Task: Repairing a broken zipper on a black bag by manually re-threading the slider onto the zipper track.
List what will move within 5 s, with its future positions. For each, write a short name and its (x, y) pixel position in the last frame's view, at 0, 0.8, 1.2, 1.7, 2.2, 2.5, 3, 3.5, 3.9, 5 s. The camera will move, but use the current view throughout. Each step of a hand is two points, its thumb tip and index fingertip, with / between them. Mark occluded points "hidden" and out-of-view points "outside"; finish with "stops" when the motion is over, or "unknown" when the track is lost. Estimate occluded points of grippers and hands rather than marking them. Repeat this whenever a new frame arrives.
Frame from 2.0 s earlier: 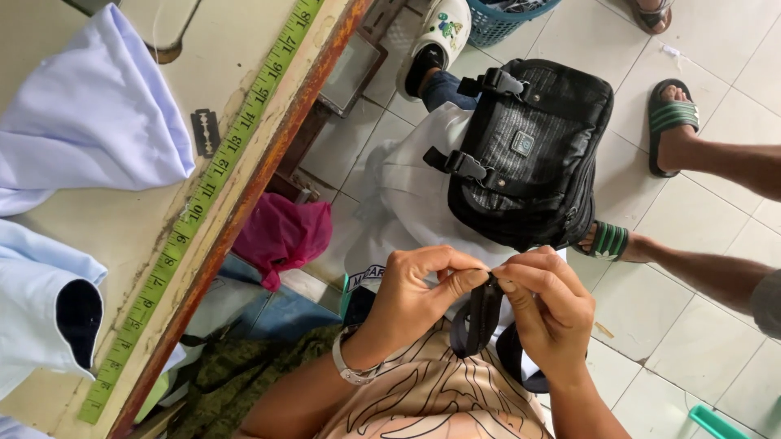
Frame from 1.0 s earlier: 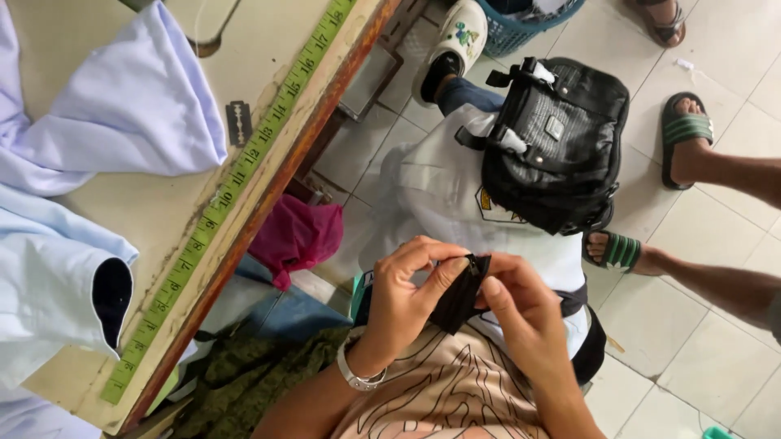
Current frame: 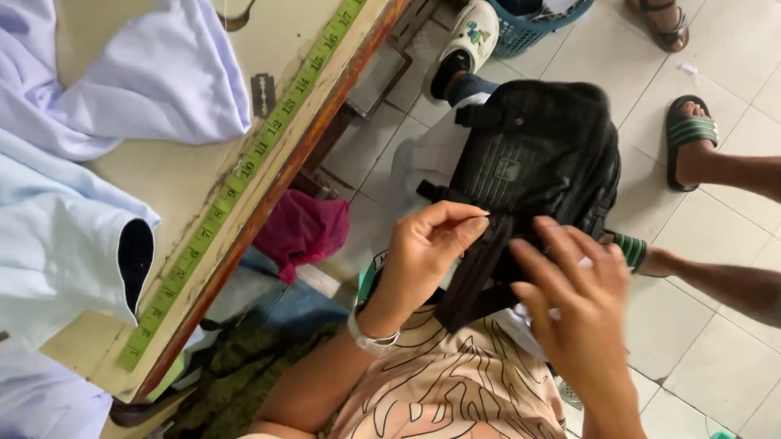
black zipper strip with slider: (470, 278) (536, 239) (535, 226) (531, 225) (524, 239) (523, 243) (521, 248) (524, 247) (523, 250) (531, 247)
left hand: (484, 231)/(490, 226) (527, 216)/(526, 207) (524, 205)/(527, 210) (518, 215)/(519, 216) (511, 224)/(514, 228) (511, 231)/(515, 232) stops
right hand: (518, 285)/(520, 255) (547, 217)/(538, 216) (537, 229)/(538, 230) (538, 226)/(537, 226) (529, 238)/(539, 248) (530, 242)/(537, 247) (534, 249)/(530, 242) (530, 245)/(532, 243) (534, 247)/(527, 243) (531, 253)/(531, 243)

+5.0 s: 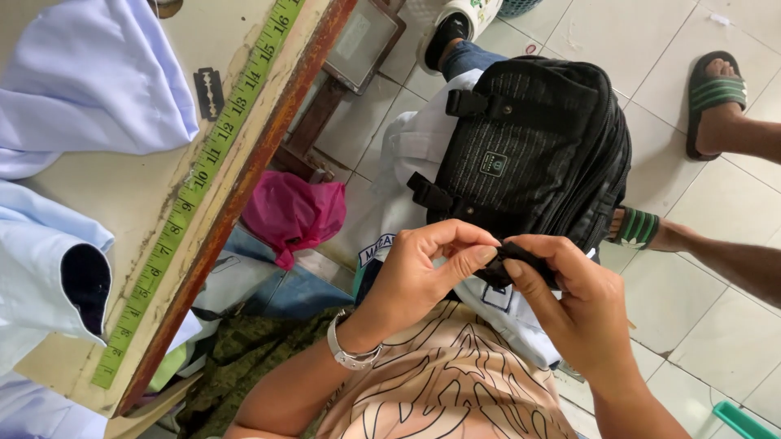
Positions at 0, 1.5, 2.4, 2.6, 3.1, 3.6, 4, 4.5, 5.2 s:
black zipper strip with slider: (512, 261) (539, 261) (537, 270) (534, 269) (532, 262) (533, 268) (536, 249) (517, 264) (547, 258)
left hand: (491, 252)/(498, 249) (524, 252)/(527, 251) (517, 237)/(523, 250) (518, 234)/(522, 246) (523, 258)/(535, 244) (518, 253)/(535, 244) (538, 234)/(534, 227) (512, 242)/(516, 232) (502, 256)/(497, 252)
right hand: (514, 266)/(515, 253) (552, 260)/(553, 256) (545, 265)/(546, 261) (539, 262)/(542, 260) (536, 263)/(540, 260) (546, 251)/(542, 249) (540, 230)/(550, 227) (510, 229)/(515, 226) (501, 272)/(506, 287)

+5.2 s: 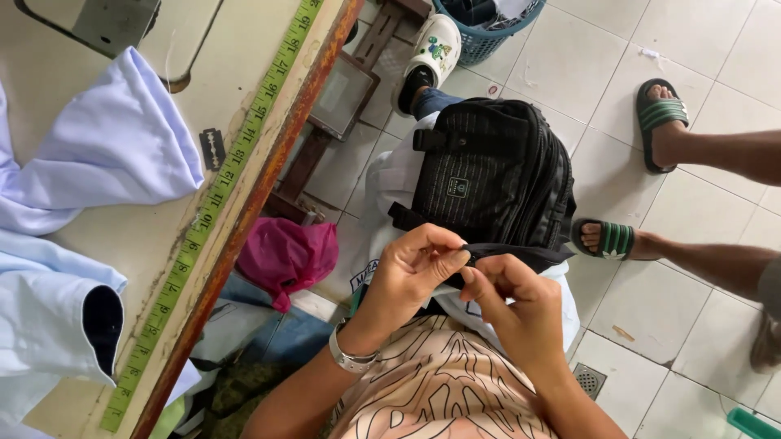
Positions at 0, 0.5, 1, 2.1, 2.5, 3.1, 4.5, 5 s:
black zipper strip with slider: (503, 255) (487, 236) (487, 229) (476, 228) (464, 230) (487, 216) (509, 236) (505, 228)
left hand: (465, 256)/(461, 255) (422, 227)/(425, 221) (440, 223)/(441, 213) (467, 217)/(475, 229) (435, 206)/(439, 207) (483, 263)/(500, 250) (480, 270)/(475, 276) (488, 270)/(483, 254)
right hand: (469, 273)/(475, 286) (496, 251)/(497, 265) (491, 246)/(493, 264) (500, 237)/(505, 223) (493, 269)/(498, 269) (492, 251)/(501, 233) (504, 254)/(507, 255) (511, 252)/(514, 249)

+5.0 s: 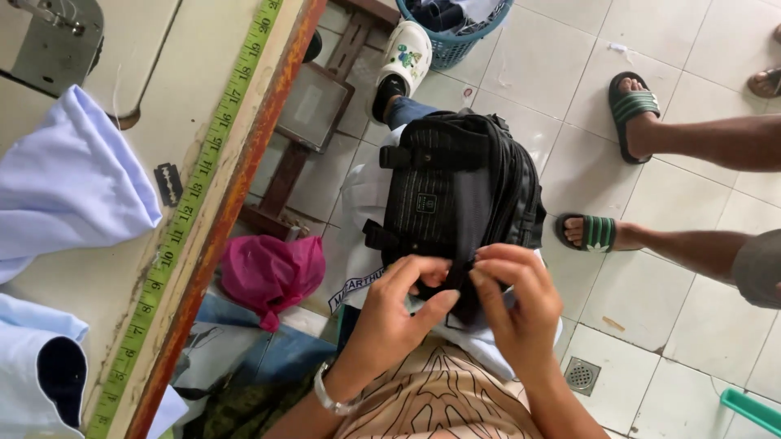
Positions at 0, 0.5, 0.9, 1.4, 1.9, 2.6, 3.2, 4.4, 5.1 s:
black zipper strip with slider: (467, 250) (457, 247) (474, 267) (471, 258) (446, 257) (541, 226) (515, 234) (533, 193) (521, 225)
left hand: (451, 295)/(449, 276) (468, 288)/(464, 282) (456, 298)/(455, 307) (447, 274)/(457, 256) (422, 226)/(420, 227) (458, 274)/(449, 245) (451, 297)/(438, 278) (428, 277)/(429, 273) (425, 268)/(431, 262)
right hand: (475, 274)/(478, 270) (466, 277)/(468, 273) (510, 242)/(517, 241) (491, 261)/(493, 258) (469, 276)/(464, 275) (543, 254)/(554, 240) (465, 295)/(473, 279) (495, 234)/(515, 246) (486, 266)/(497, 260)

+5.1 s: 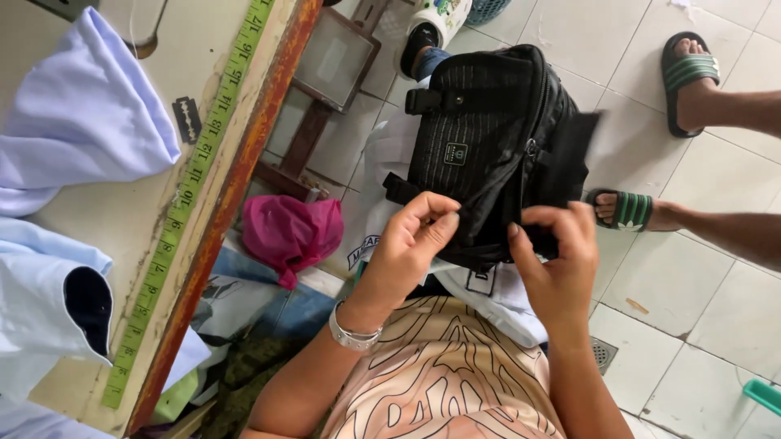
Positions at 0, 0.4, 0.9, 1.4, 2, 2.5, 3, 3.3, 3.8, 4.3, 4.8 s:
black bag with buckles: (488, 156) (497, 153) (495, 147) (497, 146) (486, 158) (499, 139) (489, 133) (488, 132) (478, 145) (502, 160) (424, 61)
black zipper strip with slider: (561, 177) (533, 187) (535, 177) (537, 178) (598, 92) (526, 195) (565, 181) (557, 202) (556, 204) (641, 247) (650, 192)
left hand: (452, 217)/(458, 212) (475, 229)/(479, 225) (479, 222)/(482, 220) (478, 224)/(482, 221) (538, 106)/(551, 86) (539, 60)/(535, 41) (514, 193)/(520, 183) (533, 183)/(518, 170) (404, 123)/(381, 95) (503, 80)/(485, 63) (336, 108)/outside
right hand: (517, 221)/(531, 216) (493, 239)/(497, 241) (507, 233)/(501, 240) (488, 246)/(501, 233) (556, 154)/(559, 143) (515, 257)/(509, 248) (516, 235)/(528, 230) (506, 242)/(506, 224) (533, 266)/(522, 253) (614, 270)/(599, 255) (628, 213)/(608, 208)

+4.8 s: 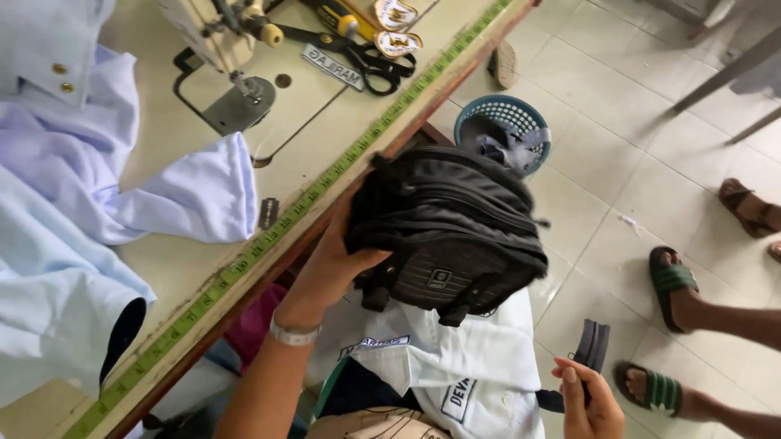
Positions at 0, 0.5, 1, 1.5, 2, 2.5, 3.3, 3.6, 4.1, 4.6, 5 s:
black bag with buckles: (445, 232) (200, 245) (30, 147) (30, 147) (30, 147) (30, 147) (30, 147) (36, 133) (57, 206) (398, 324) (401, 308)
black zipper strip with slider: (586, 356) (557, 323) (443, 311) (306, 297) (264, 311) (416, 286) (287, 340) (338, 312) (526, 325) (542, 402) (569, 398)
left hand: (393, 247)/(378, 181) (104, 312)/(85, 256) (156, 272)/(97, 269) (247, 274)/(279, 271) (181, 263)/(187, 244) (335, 381)/(353, 330) (163, 437)/(181, 339) outside outside (344, 304)/(341, 277) (383, 295)/(382, 264)
right hand: (570, 369)/(557, 362) (539, 349)/(586, 310) unknown

